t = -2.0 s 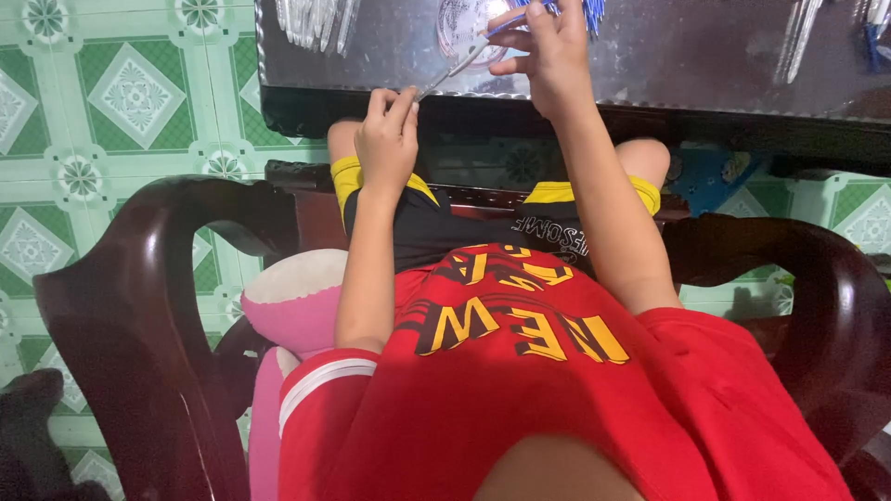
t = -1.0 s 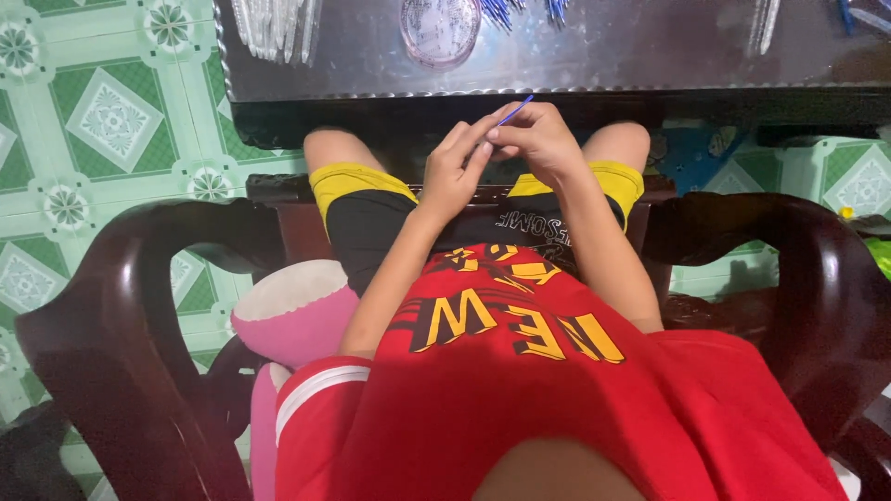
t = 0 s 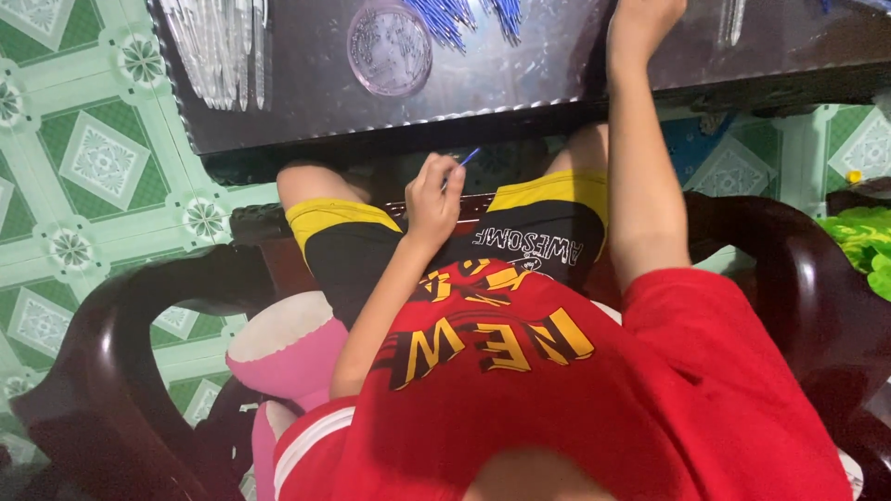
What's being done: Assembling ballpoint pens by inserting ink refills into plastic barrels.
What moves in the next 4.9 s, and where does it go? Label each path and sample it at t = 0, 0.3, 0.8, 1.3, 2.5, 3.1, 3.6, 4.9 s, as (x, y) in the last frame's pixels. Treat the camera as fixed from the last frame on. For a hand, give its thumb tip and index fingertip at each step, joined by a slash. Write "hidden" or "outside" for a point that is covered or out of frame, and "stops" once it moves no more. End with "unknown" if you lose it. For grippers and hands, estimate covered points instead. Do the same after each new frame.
clear pen barrel with white clip: hidden hidden hidden hidden (384, 228) (377, 219) (363, 222) (477, 208)
thin blue ink refill: (468, 157) (481, 91) (468, 89) (484, 153) (487, 172) (490, 182) (492, 191) hidden
blue pen plunger tube: hidden (504, 51) (513, 88) (555, 135) (560, 146) (525, 165) (575, 167) (515, 177)
left hand: (458, 168)/(457, 170) (468, 111)/(467, 109) (451, 110)/(464, 97) (465, 167)/(481, 155) (465, 184)/(483, 174) (480, 193)/(487, 177) (468, 198)/(475, 193) (472, 195)/(504, 198)
right hand: outside (514, 73)/(512, 56) (529, 117)/(506, 88) (587, 137)/(573, 120) (593, 146)/(575, 129) (548, 163)/(539, 144) (613, 170)/(594, 151) (534, 175)/(517, 147)

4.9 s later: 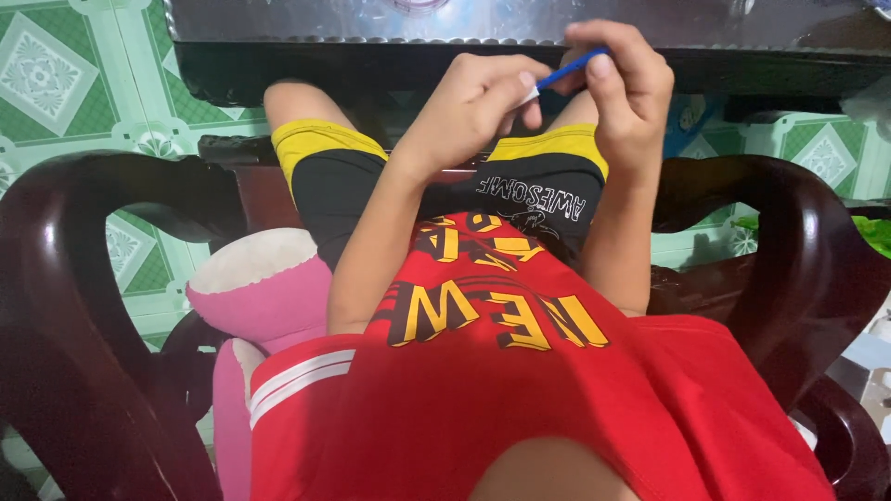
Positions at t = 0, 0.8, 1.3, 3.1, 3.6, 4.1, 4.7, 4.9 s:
clear pen barrel with white clip: (525, 99) (488, 122) (556, 88) hidden hidden hidden hidden hidden
blue pen plunger tube: (571, 67) (542, 71) (625, 40) hidden hidden hidden hidden hidden
left hand: (526, 79)/(553, 93) (483, 72)/(535, 67) (521, 114)/(542, 116) (407, 40)/(414, 40) outside outside outside outside
right hand: (599, 57)/(575, 36) (541, 72)/(518, 70) (632, 44)/(649, 52) unknown

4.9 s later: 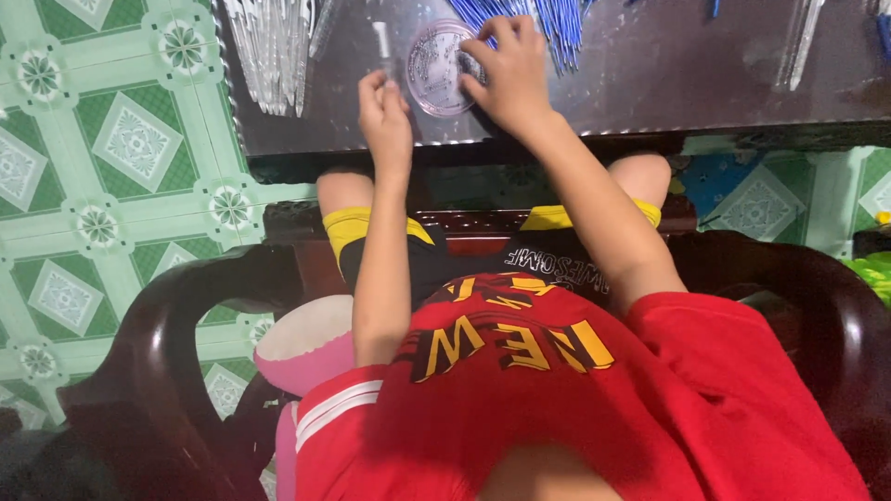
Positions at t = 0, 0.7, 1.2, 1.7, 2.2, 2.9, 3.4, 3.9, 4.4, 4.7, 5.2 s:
clear pen barrel with white clip: (384, 58) (416, 112) (428, 109) (434, 106) (433, 112) (433, 136) (439, 150) (424, 170) (424, 163) (427, 156) (426, 173)
small metal spring: hidden hidden hidden (440, 83) (447, 87) (457, 96) hidden hidden hidden hidden hidden
left hand: (389, 87)/(389, 74) (410, 108)/(429, 98) (426, 107)/(438, 104) (434, 105)/(438, 87) (442, 115)/(444, 87) (457, 119)/(454, 125) (437, 117)/(464, 118) (415, 137)/(443, 138) (419, 146)/(435, 138) (429, 142)/(444, 136) (448, 148)/(468, 131)
right hand: (461, 76)/(466, 47) (463, 60)/(465, 58) (456, 56)/(457, 47) (452, 80)/(441, 78) (461, 90)/(448, 86) (456, 98)/(451, 80) (483, 47)/(489, 37) (501, 23)/(497, 28) (520, 11)/(520, 16) (529, 17)/(541, 19) (477, 103)/(480, 87)

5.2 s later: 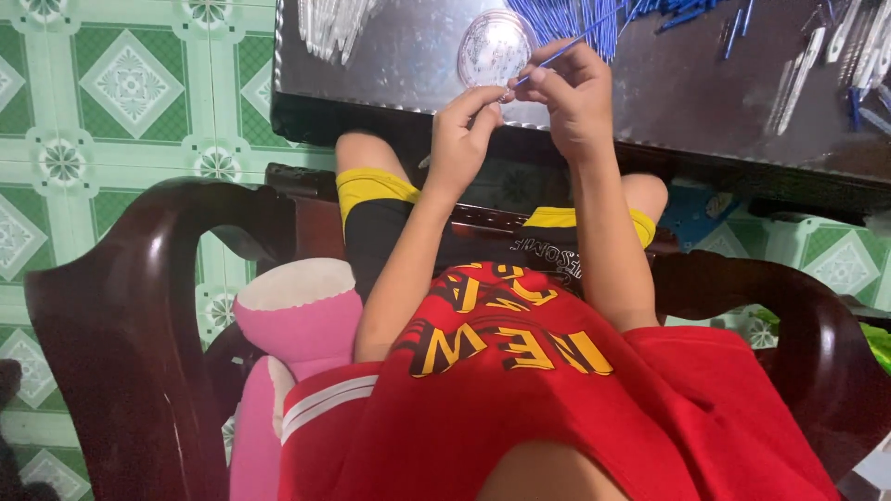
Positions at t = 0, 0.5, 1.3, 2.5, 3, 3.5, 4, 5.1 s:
clear pen barrel with white clip: (466, 127) (457, 136) (461, 139) (509, 129) (496, 136) (489, 148) (486, 150) (520, 163)
thin blue ink refill: (568, 47) (570, 58) (579, 62) (573, 104) (566, 97) (581, 113) (581, 116) (577, 134)
blue pen plunger tube: hidden hidden hidden hidden hidden (669, 73) (668, 79) (668, 94)
left hand: (492, 106)/(513, 95) (491, 109)/(509, 94) (493, 116)/(513, 101) (535, 122)/(537, 129) (527, 119)/(531, 125) (540, 132)/(542, 131) (538, 136)/(541, 135) (539, 148)/(544, 165)
right hand: (529, 68)/(534, 55) (524, 82)/(527, 72) (530, 90)/(533, 80) unknown

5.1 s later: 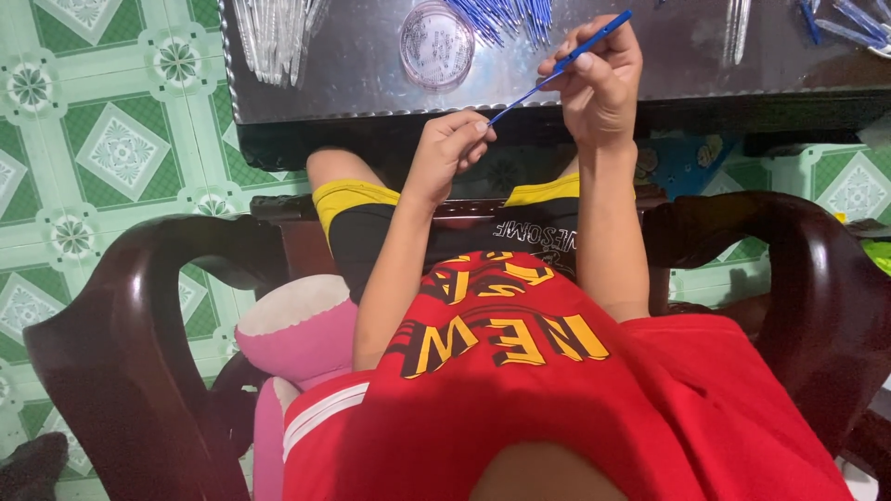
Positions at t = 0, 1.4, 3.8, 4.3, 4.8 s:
clear pen barrel with white clip: (471, 142) (482, 171) hidden hidden hidden
thin blue ink refill: (518, 102) (514, 129) hidden hidden hidden
blue pen plunger tube: (592, 42) (547, 77) hidden hidden hidden
left hand: (485, 123)/(494, 139) (505, 136)/(514, 149) (441, 67)/(430, 47) (436, 60)/(429, 51) (425, 50)/(425, 48)
right hand: (574, 50)/(582, 32) (538, 87)/(564, 27) outside outside/(546, 5) (514, 12)/(510, 11)

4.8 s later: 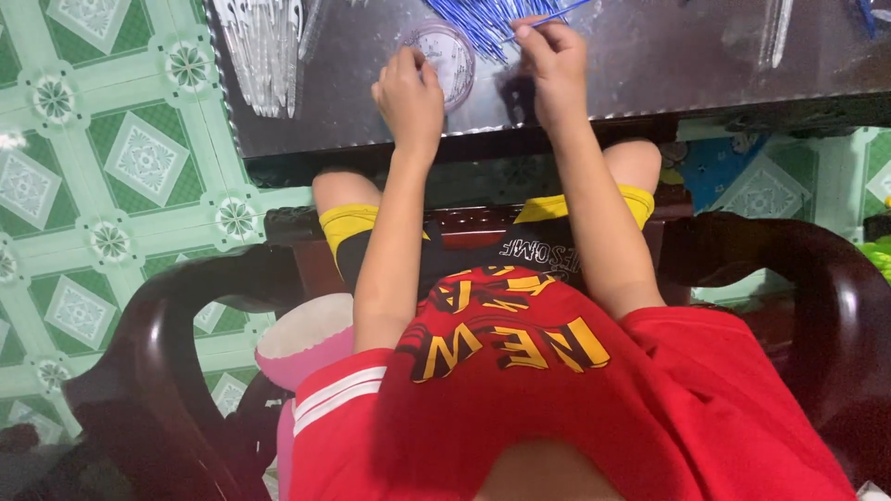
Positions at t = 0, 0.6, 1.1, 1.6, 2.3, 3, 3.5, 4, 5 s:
thin blue ink refill: (553, 15) (501, 25) (487, 44) (494, 41) (469, 213) (509, 166) (531, 177) (540, 141) (544, 116)
clear pen barrel with white clip: hidden hidden hidden hidden hidden hidden outside (336, 77) (444, 168)
left hand: (425, 66)/(425, 64) (435, 64)/(438, 42) (426, 53)/(434, 28) (440, 69)/(426, 28) (438, 221)/(424, 196) (328, 64)/(307, 44) (336, 39)/(313, 2) (345, 118)/(344, 108) (406, 193)/(409, 179)
right hand: (518, 25)/(514, 22) (465, 34)/(474, 35) (453, 43)/(454, 45) (457, 50)/(457, 53) (443, 219)/(433, 221) (492, 159)/(483, 157) (509, 170)/(503, 165) (504, 138)/(504, 139) (490, 141)/(482, 142)

